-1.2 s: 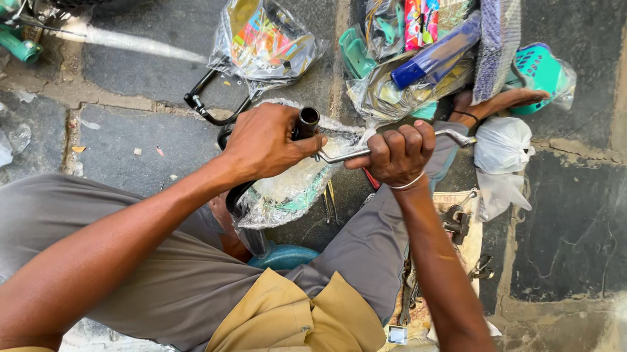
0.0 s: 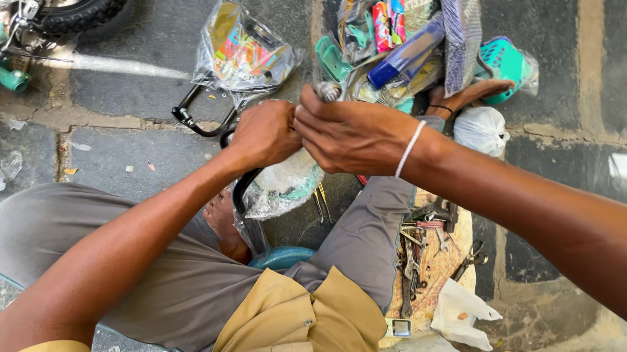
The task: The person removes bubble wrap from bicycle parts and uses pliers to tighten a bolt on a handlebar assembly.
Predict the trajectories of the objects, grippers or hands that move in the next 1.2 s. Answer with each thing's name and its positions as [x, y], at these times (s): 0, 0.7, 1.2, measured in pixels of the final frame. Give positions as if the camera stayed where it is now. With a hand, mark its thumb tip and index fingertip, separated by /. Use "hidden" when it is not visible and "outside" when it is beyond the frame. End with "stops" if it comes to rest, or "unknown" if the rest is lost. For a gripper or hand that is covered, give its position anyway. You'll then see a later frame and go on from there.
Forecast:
silver offset ring wrench: [326, 106] [371, 123] [403, 135]
black handlebar assembly with bubble wrap: [277, 178] [274, 155] [282, 164]
left hand: [302, 132]/[292, 127] [310, 115]/[291, 117] [314, 125]/[289, 131]
right hand: [329, 138]/[313, 109] [338, 134]/[360, 123] [350, 160]/[378, 145]

